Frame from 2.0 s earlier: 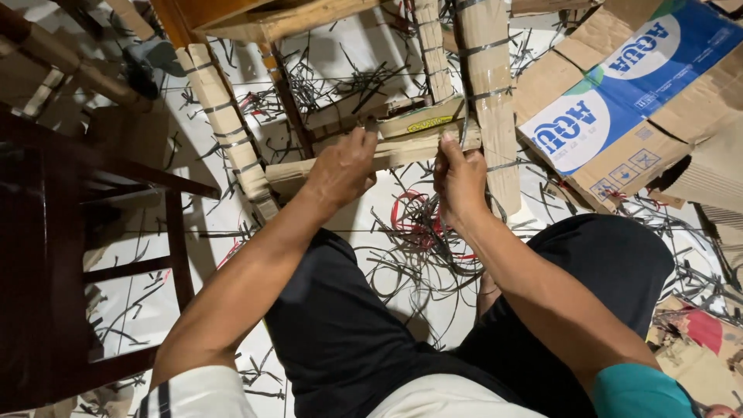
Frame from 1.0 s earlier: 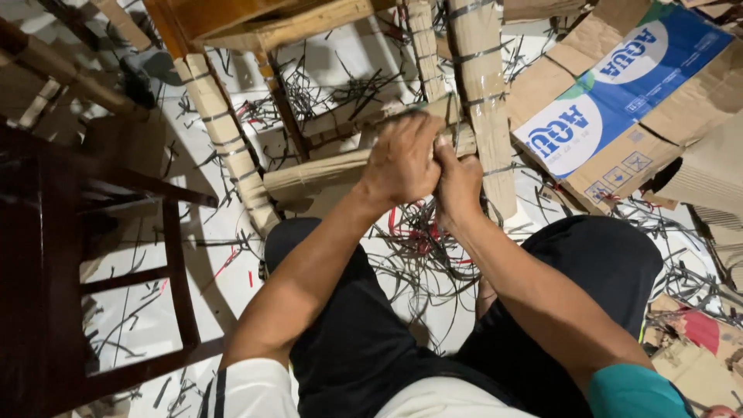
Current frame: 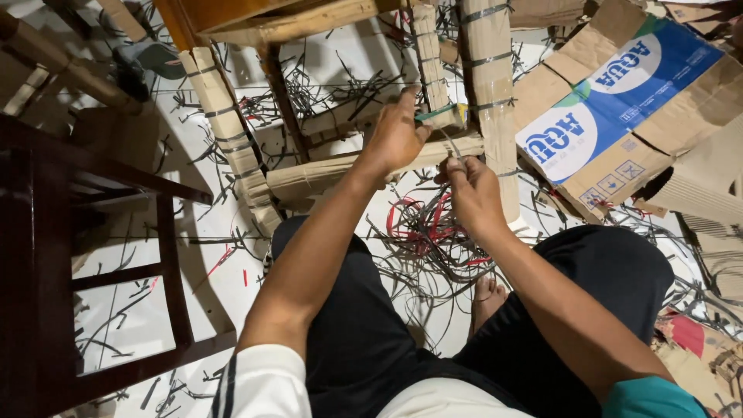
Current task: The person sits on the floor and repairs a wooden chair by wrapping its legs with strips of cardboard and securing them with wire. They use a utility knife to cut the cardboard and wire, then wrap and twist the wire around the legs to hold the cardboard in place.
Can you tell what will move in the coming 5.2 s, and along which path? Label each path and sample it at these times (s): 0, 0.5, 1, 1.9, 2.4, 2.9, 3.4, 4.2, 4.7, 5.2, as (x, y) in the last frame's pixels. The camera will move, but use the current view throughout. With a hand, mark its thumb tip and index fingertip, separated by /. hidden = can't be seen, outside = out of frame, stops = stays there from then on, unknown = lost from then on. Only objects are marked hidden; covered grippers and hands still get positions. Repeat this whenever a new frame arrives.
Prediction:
black tie strip: (449, 142) (429, 140) (435, 130) (433, 114) (438, 126) (437, 130) (436, 140) (440, 143) (449, 174) (461, 138)
left hand: (429, 134)/(418, 95) (431, 113)/(433, 113) (422, 117)/(429, 114) (419, 110)/(425, 114) (429, 135)/(426, 139) (423, 137)/(422, 143) (435, 162)/(423, 152) (447, 148)/(446, 138) (446, 158)/(441, 150) (447, 150)/(448, 143)
right hand: (457, 161)/(443, 173) (449, 161)/(442, 176) (444, 158)/(452, 162) (459, 159)/(451, 147) (448, 146)/(455, 134) (454, 149)/(451, 144) (466, 152)/(457, 142) (464, 171)/(457, 155) (460, 202)/(444, 219) (459, 153)/(448, 175)

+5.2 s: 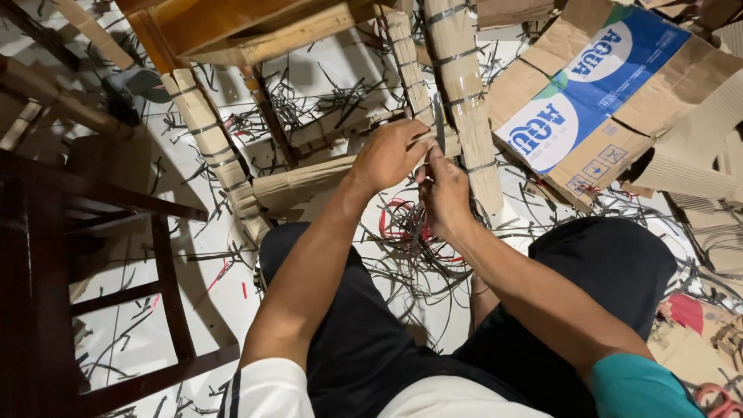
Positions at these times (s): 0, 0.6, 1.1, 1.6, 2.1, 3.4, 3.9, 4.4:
black tie strip: (439, 134) (446, 131) (455, 132) (455, 137) (456, 138) (425, 145) (435, 151) (427, 148)
left hand: (426, 146)/(427, 139) (421, 133)/(420, 135) (424, 141)/(422, 143) (424, 139)/(417, 153) (428, 146)/(428, 123) (437, 146)/(434, 147) (432, 137)/(429, 140) (429, 144)/(431, 158)
right hand: (437, 148)/(429, 170) (428, 134)/(428, 156) (425, 141)/(424, 159) (426, 150)/(428, 161) (423, 154)/(427, 157) (426, 164)/(427, 169) (439, 158)/(431, 175) (429, 168)/(419, 173)

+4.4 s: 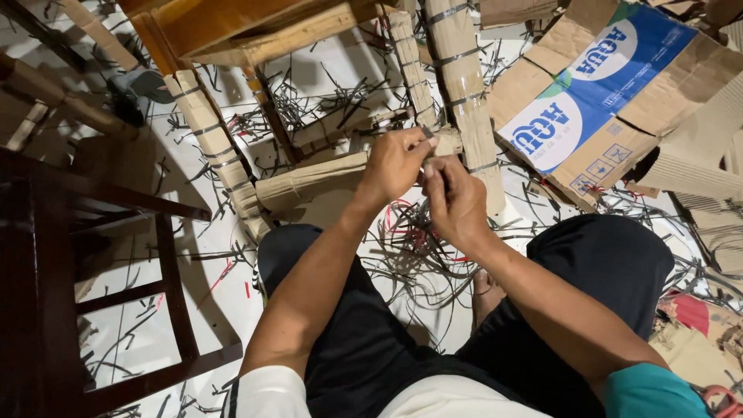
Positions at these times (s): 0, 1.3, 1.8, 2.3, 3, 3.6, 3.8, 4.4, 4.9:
left hand: (433, 145)/(434, 159) (409, 162)/(400, 169) (422, 158)/(419, 167) (420, 148)/(427, 148) (427, 140)/(426, 140) (420, 120)/(411, 123) (412, 113)/(406, 114) (413, 84)/(408, 107) (414, 138)/(405, 137)
right hand: (432, 168)/(422, 173) (437, 145)/(438, 151) (423, 170)/(431, 164) (438, 166)/(435, 127) (454, 139)/(454, 150) (442, 158)/(438, 172) (443, 162)/(435, 174) (431, 165)/(429, 174) (474, 135)/(464, 147)

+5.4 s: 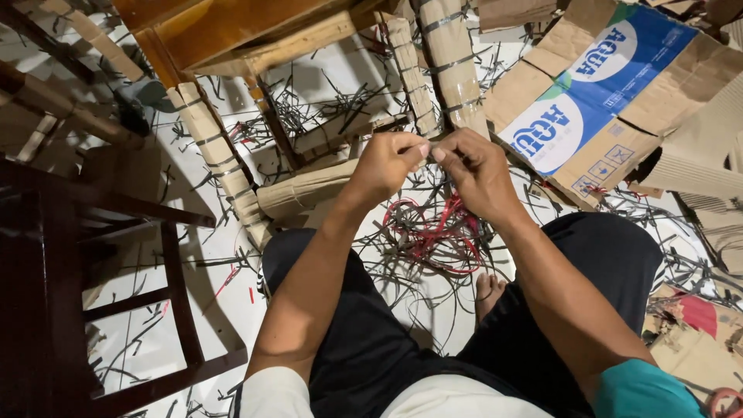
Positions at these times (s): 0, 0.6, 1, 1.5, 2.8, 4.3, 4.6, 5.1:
left hand: (427, 150)/(433, 148) (428, 147)/(432, 146) (423, 147)/(429, 141) (428, 157)/(433, 152) (431, 162)/(422, 136) (425, 160)/(417, 144) (424, 157)/(420, 142) (418, 167)/(416, 164)
right hand: (435, 151)/(435, 161) (440, 159)/(442, 128) (441, 154)/(431, 126) (443, 157)/(441, 125) (438, 152)/(431, 148) (435, 164)/(431, 161) (440, 166)/(436, 160) (447, 164)/(450, 160)

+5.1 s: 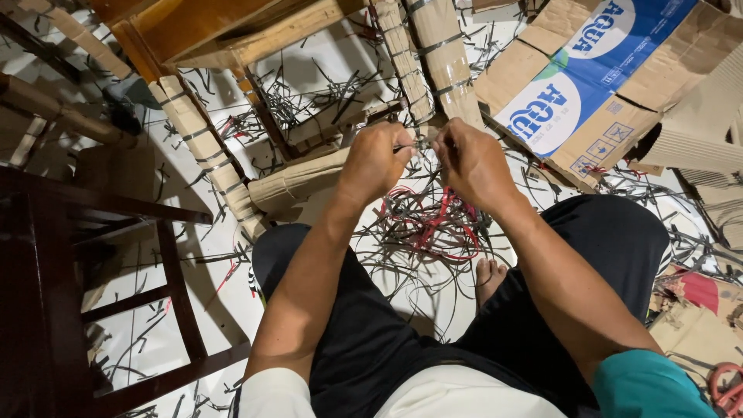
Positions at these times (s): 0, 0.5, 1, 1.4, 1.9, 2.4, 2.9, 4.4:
black tie strip: (420, 143) (418, 141) (417, 131) (418, 137) (428, 126) (424, 126) (420, 132) (422, 145)
left hand: (411, 154)/(409, 151) (407, 133)/(402, 138) (398, 127)/(394, 131) (409, 141)/(416, 134) (420, 151)/(433, 137) (429, 128)/(420, 132) (417, 122)/(416, 126) (423, 153)/(422, 150)
right hand: (439, 150)/(443, 146) (440, 144)/(439, 153) (437, 163)/(441, 167) (449, 155)/(449, 156) (385, 199)/(384, 186) (383, 189)/(378, 196) (452, 195)/(432, 196) (483, 247)/(483, 250)

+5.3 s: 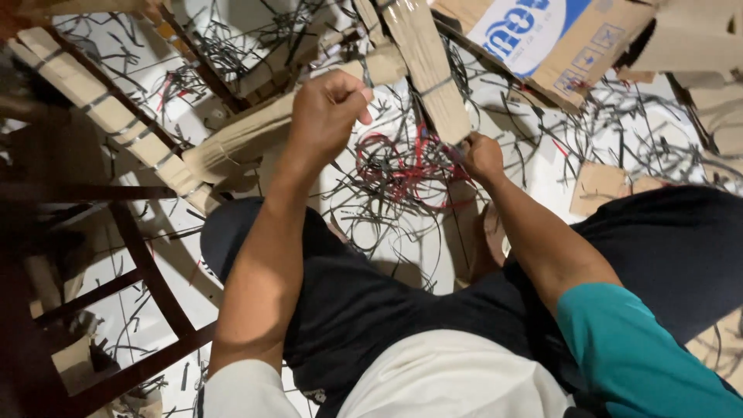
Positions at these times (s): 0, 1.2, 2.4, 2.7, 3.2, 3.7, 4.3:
black tie strip: (366, 75) (356, 77) (352, 88) (353, 86) (354, 86) (356, 84) (357, 92)
pink utility knife: (453, 151) (450, 155) outside outside outside (405, 67) (380, 106)
tangle of red and black strips: (404, 168) (402, 177) (392, 142) (421, 139) (439, 187) (400, 210) (400, 210)
left hand: (367, 95)/(372, 108) (357, 100)/(363, 101) (341, 100)/(347, 115) (343, 101)/(343, 116) (345, 101)/(348, 105) (350, 99)/(349, 101) (345, 101)/(346, 110)
right hand: (457, 145)/(462, 150) (449, 141)/(456, 137) (515, 36)/outside (504, 4)/outside (506, 47)/(516, 35) (411, 102)/(399, 104) (379, 127)/(385, 133)

